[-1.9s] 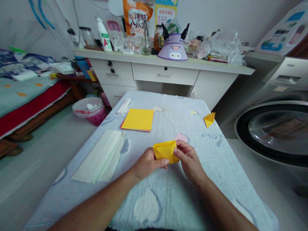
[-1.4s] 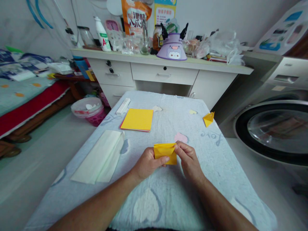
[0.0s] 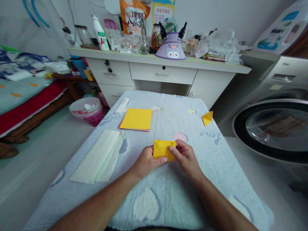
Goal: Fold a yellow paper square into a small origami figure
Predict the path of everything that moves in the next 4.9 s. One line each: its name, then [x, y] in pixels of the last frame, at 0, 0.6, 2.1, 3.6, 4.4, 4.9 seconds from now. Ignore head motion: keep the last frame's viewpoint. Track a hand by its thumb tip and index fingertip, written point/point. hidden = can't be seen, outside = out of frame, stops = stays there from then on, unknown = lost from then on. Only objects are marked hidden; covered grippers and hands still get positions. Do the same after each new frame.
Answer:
left hand: [169, 159]/[170, 152] [169, 160]/[170, 152] [169, 161]/[167, 161] [157, 149]/[166, 147] [153, 144]/[163, 141] [165, 151]/[164, 147]
right hand: [170, 148]/[171, 152] [174, 145]/[173, 151] [174, 145]/[175, 148] [173, 148]/[171, 144] [172, 148]/[170, 147] [169, 148]/[169, 144]

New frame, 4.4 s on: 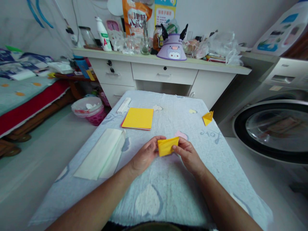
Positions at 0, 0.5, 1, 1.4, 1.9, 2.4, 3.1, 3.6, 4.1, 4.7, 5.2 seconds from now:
folded yellow paper: [167, 146] [165, 146] [158, 139] [156, 138] [158, 141] [161, 144] [163, 142] [163, 145] [163, 146] [159, 142] [159, 141]
left hand: [155, 142]/[165, 140] [166, 149]/[165, 145] [160, 143]/[159, 137] [161, 143]/[158, 136] [162, 147]/[157, 140] [164, 149]/[162, 142] [160, 151]/[160, 141] [159, 150]/[160, 146] [163, 152]/[167, 150] [159, 146]/[158, 144] [161, 147]/[159, 143]
right hand: [173, 147]/[171, 145] [170, 147]/[170, 142] [172, 149]/[170, 139] [173, 152]/[168, 140] [172, 153]/[168, 143] [171, 151]/[171, 146] [171, 150]/[169, 148] [171, 149]/[169, 148] [170, 151]/[166, 150] [175, 146]/[174, 149] [174, 147]/[170, 146]

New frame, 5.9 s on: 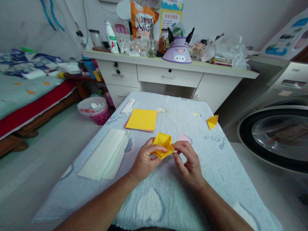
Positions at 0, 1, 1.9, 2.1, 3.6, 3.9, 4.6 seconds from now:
folded yellow paper: [164, 145] [163, 144] [162, 143] [164, 147] [165, 156] stops
left hand: [164, 155]/[168, 152] [165, 152]/[166, 149] [166, 154]/[165, 147] [166, 154]/[166, 146] [167, 159]/[168, 156] [165, 158]/[168, 154] [167, 162]/[169, 159]
right hand: [176, 155]/[171, 147] [178, 153]/[172, 145] [177, 154]/[170, 145] [176, 151]/[174, 142] [179, 156]/[174, 156] [179, 156]/[175, 158] [176, 159]/[174, 162]

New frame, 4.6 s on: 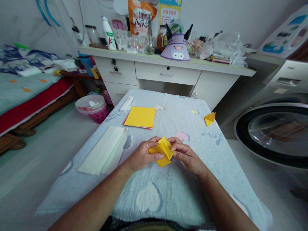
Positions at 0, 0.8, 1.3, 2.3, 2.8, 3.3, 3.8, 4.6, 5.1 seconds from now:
folded yellow paper: [163, 151] [162, 152] [163, 145] [160, 144] [162, 142] [160, 141] [158, 140] [160, 145] [158, 145]
left hand: [165, 157]/[166, 154] [163, 154]/[168, 147] [165, 153]/[164, 151] [163, 153]/[165, 151] [162, 150]/[163, 149] [162, 145]/[163, 141] [160, 144]/[162, 140] [162, 149]/[164, 144] [158, 144]/[161, 138]
right hand: [174, 154]/[171, 157] [174, 151]/[171, 148] [171, 147]/[173, 148] [170, 153]/[164, 149] [170, 147]/[174, 142] [172, 146]/[171, 143] [172, 147]/[169, 142] [170, 151]/[164, 145] [171, 153]/[163, 145]

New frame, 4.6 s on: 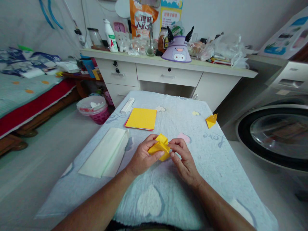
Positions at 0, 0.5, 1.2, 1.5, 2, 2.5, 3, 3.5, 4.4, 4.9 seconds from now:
folded yellow paper: [161, 148] [159, 148] [160, 149] [160, 149] [163, 153] [162, 153] [162, 155] [161, 158] [162, 159] [163, 155]
left hand: [164, 152]/[166, 146] [160, 146]/[162, 141] [159, 146]/[162, 140] [160, 147]/[163, 142] [162, 150]/[166, 146] [163, 151]/[167, 148] [164, 153]/[167, 146] [164, 158]/[168, 151] [166, 162]/[169, 158] [165, 159]/[164, 155]
right hand: [172, 154]/[166, 147] [173, 156]/[165, 148] [169, 158]/[166, 148] [170, 159]/[166, 149] [175, 157]/[170, 152] [173, 157]/[170, 161] [171, 157]/[168, 162] [169, 161]/[168, 163] [166, 163]/[167, 158] [168, 158]/[170, 151]

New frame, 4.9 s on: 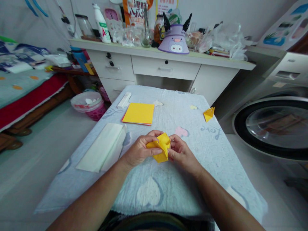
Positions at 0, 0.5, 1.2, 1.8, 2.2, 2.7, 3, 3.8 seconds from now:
folded yellow paper: [161, 148] [160, 150] [161, 149] [160, 151] [158, 146] [156, 144] [156, 144] [158, 139]
left hand: [163, 151]/[162, 148] [164, 158]/[168, 148] [163, 157]/[162, 152] [166, 155]/[166, 152] [162, 148]/[160, 147] [159, 139]/[159, 137] [160, 139]/[160, 137] [157, 141]/[154, 138]
right hand: [166, 151]/[167, 144] [163, 156]/[166, 152] [168, 146]/[168, 154] [165, 151]/[167, 154] [168, 148]/[167, 154] [168, 151]/[164, 149] [167, 150]/[163, 150] [169, 146]/[169, 139]

